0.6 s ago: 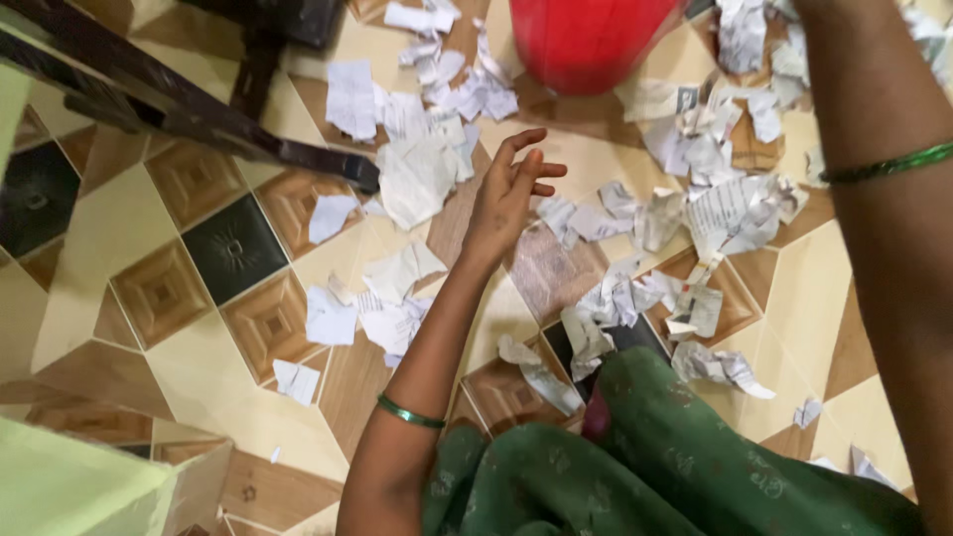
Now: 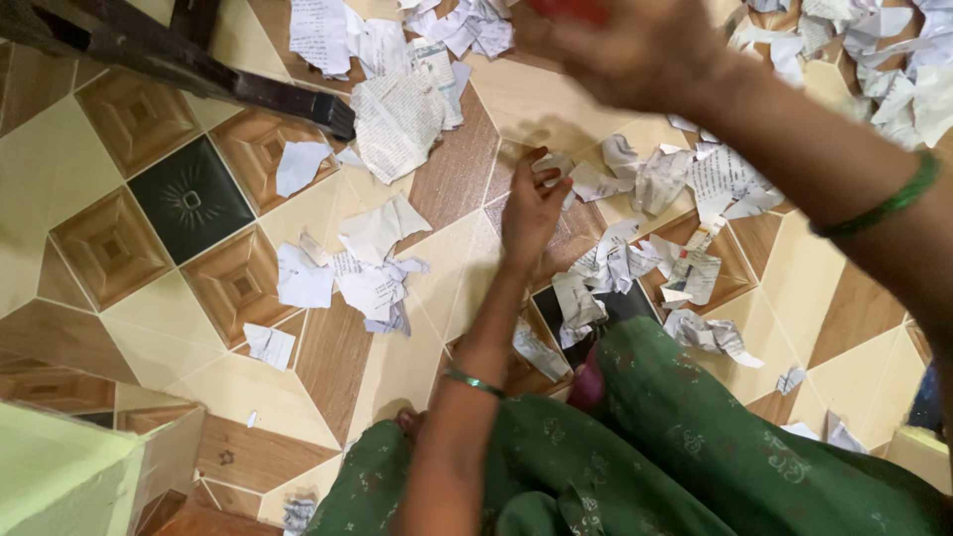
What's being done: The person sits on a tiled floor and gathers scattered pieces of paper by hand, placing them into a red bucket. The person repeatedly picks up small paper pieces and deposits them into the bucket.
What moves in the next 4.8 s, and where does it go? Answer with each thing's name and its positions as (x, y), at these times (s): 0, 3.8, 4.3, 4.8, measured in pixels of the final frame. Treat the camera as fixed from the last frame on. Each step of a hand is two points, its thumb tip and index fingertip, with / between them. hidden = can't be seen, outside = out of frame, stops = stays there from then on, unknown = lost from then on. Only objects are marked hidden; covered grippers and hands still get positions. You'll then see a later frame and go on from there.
small squarish white paper piece: (270, 345) (270, 345) (270, 345) (333, 293)
left hand: (568, 182)/(543, 155) (367, 334)/(375, 323) (304, 349)/(290, 323) (348, 292)/(344, 290)
right hand: (545, 45)/(542, 30) (440, 70)/(426, 45) (503, 201)/(495, 190) (447, 265)/(434, 238)

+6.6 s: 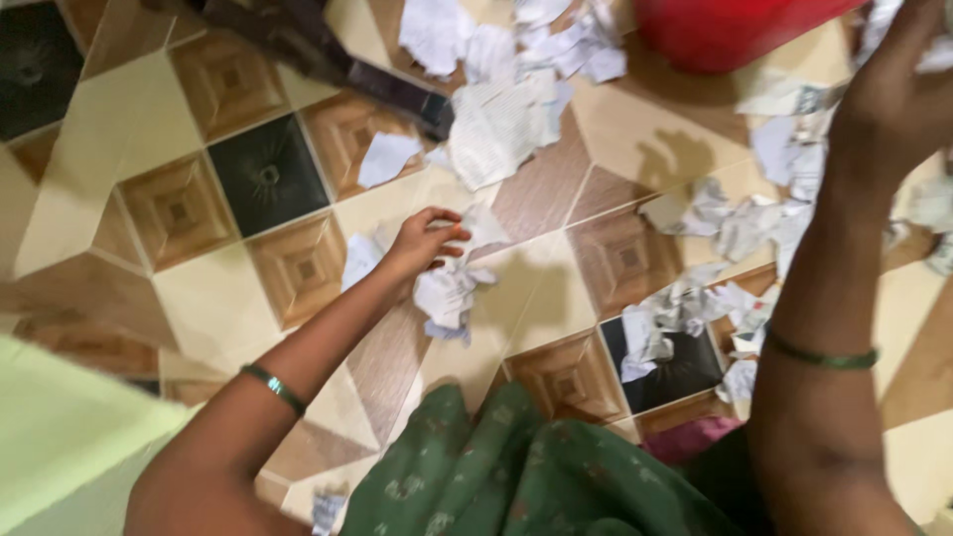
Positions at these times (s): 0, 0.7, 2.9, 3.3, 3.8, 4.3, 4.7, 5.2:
cream torn paper piece: (484, 226) (461, 234) hidden hidden hidden hidden hidden hidden
white paper piece with writing: (444, 293) (444, 293) (444, 293) (444, 293) (444, 293) (481, 241) (525, 189) (674, 51)
left hand: (455, 231)/(455, 225) (477, 235)/(463, 221) (461, 234)/(453, 221) (528, 189)/(525, 183) (461, 213)/(468, 200) (480, 237)/(473, 233) (529, 201)/(512, 207) (495, 209)/(502, 203)
right hand: (896, 6)/outside (530, 251)/(519, 235) unknown

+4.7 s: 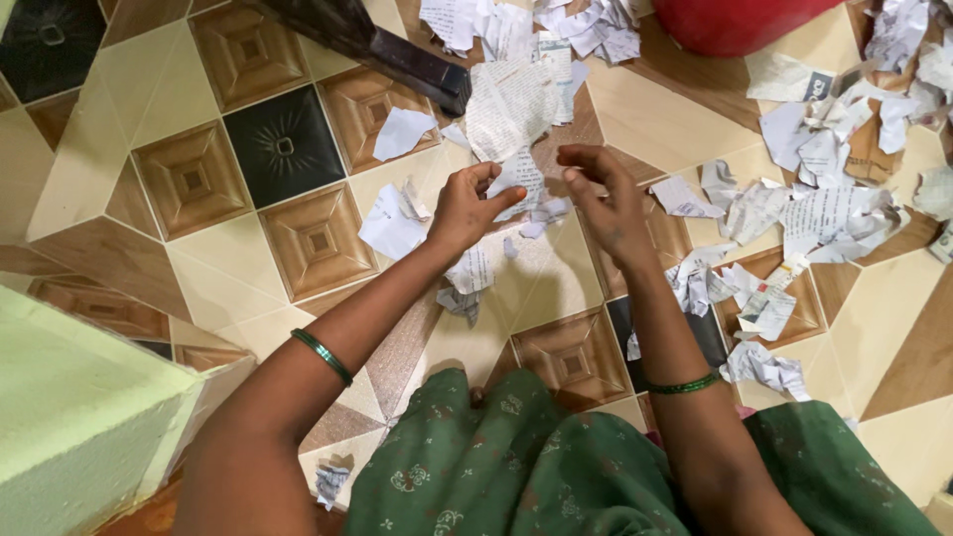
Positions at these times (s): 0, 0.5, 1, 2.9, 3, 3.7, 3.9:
white paper piece with writing: (517, 179) (670, 37) hidden hidden hidden hidden hidden
printed white paper scrap: (469, 268) (469, 268) (469, 268) (469, 268) (469, 268) (474, 231) (481, 236)
left hand: (524, 189)/(508, 194) (490, 197)/(497, 190) (465, 245)/(471, 236) outside unknown
right hand: (565, 172)/(564, 152) (699, 48)/(712, 42) (665, 60)/(661, 42) (834, 62)/(861, 38) (659, 135)/(656, 118) (508, 233)/(493, 227) (505, 226)/(492, 215)

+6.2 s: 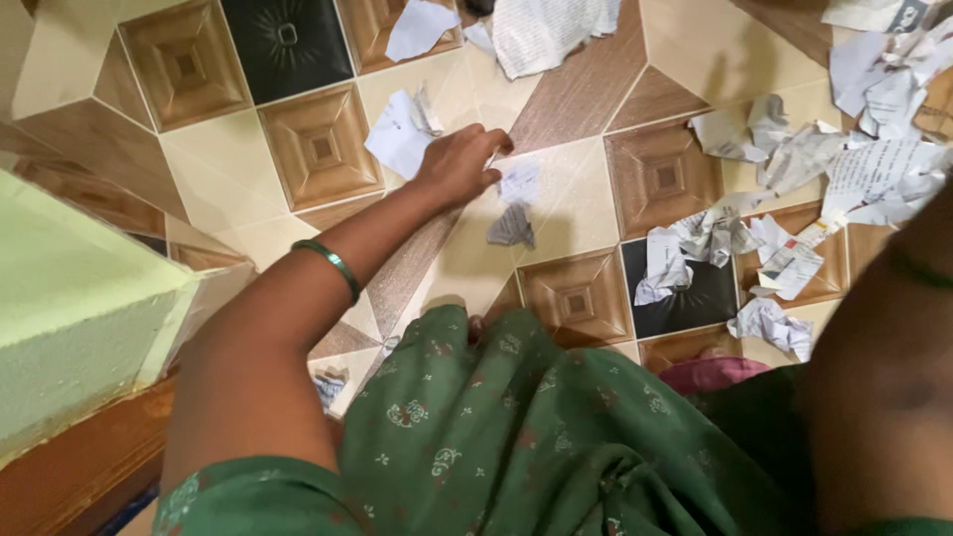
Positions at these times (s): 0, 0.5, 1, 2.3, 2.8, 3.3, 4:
small grey crumpled paper scrap: (511, 226) (511, 226) (521, 204) hidden hidden hidden hidden
small pale lavender paper scrap: (520, 182) (492, 157) (511, 140) outside hidden hidden hidden
left hand: (500, 178)/(504, 149) (493, 160)/(496, 148) (520, 148)/(499, 142) outside outside (455, 159)/(454, 159) (433, 120)/(431, 111)

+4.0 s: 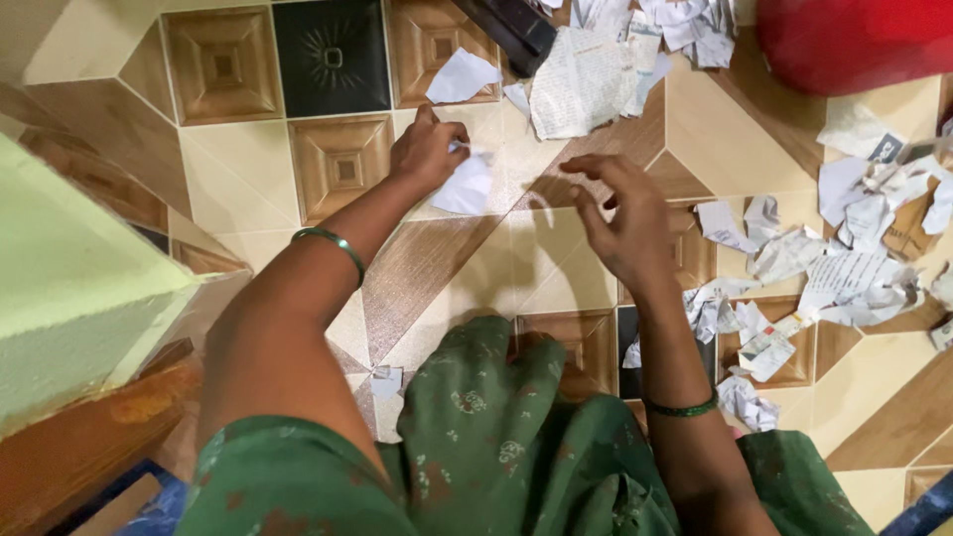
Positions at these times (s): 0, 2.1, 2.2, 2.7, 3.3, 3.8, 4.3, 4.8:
broad pale blue paper piece: (465, 182) (690, 189) (808, 192) outside hidden hidden hidden hidden
bunch of crumpled printed paper: (706, 310) (706, 310) (706, 310) (706, 310) (766, 346) (860, 279) hidden hidden
paper scrap with coloured print: (764, 345) (764, 345) (764, 345) (764, 345) (764, 345) (762, 320) hidden hidden
crumpled white paper wad: (746, 404) (746, 404) (746, 404) (746, 404) (746, 404) (702, 351) hidden hidden
angular lavender paper scrap: (721, 225) (721, 225) (721, 225) (721, 225) (721, 225) (721, 225) (721, 225) (689, 196)
curled grey paper scrap: (761, 217) (761, 217) (761, 217) (761, 217) (761, 217) (761, 217) (761, 217) (748, 196)
left hand: (463, 157)/(462, 147) (610, 185)/(617, 149) (675, 170)/(683, 134) outside/(951, 121) (677, 388)/(719, 377) (644, 313)/(685, 286) (691, 354)/(729, 333) (686, 212)/(696, 203)
right hand: (572, 192)/(565, 169) outside (854, 183)/(905, 112) outside (842, 281)/(833, 263) (710, 369)/(704, 354) (818, 269)/(811, 253) (747, 217)/(767, 180)

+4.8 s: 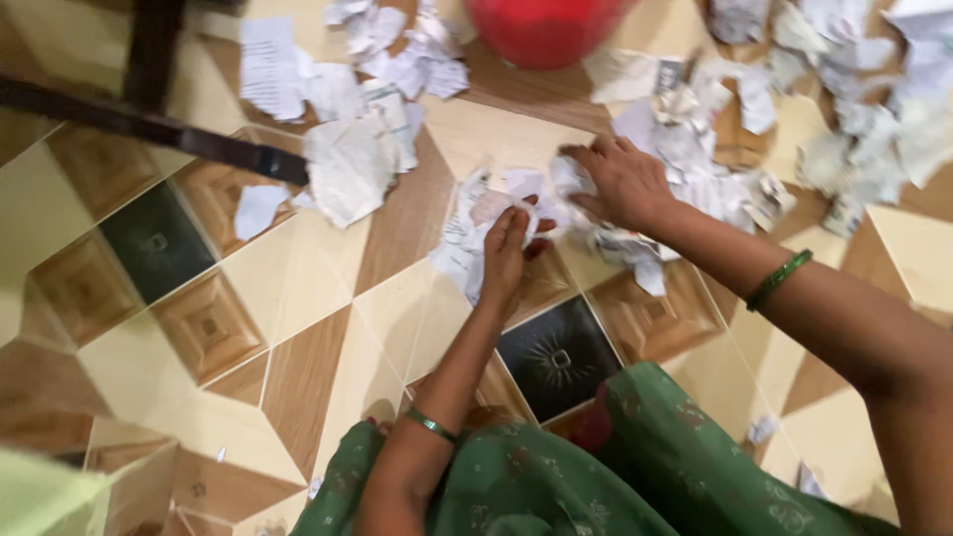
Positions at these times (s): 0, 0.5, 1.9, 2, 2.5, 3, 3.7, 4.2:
tapered pale blue paper piece: (258, 210) (258, 210) (258, 210) (258, 210) (258, 210) (272, 185) (290, 154) (382, 220)
angular lavender paper scrap: (514, 201) (485, 222) (484, 261) (491, 271) (541, 267) hidden hidden hidden
curled grey paper scrap: (566, 174) (523, 172) (542, 137) (558, 100) hidden hidden hidden hidden
left hand: (525, 213)/(537, 200) (483, 210)/(502, 200) (488, 227)/(507, 225) (502, 227)/(516, 230) (514, 198)/(517, 153) outside (318, 203)/(302, 160) (385, 225)/(390, 208)
right hand: (573, 192)/(567, 156) (549, 181)/(554, 169) (558, 96)/(528, 90) (555, 13)/(534, 22) outside (674, 9)/outside (517, 210)/(491, 192) (531, 249)/(516, 232)

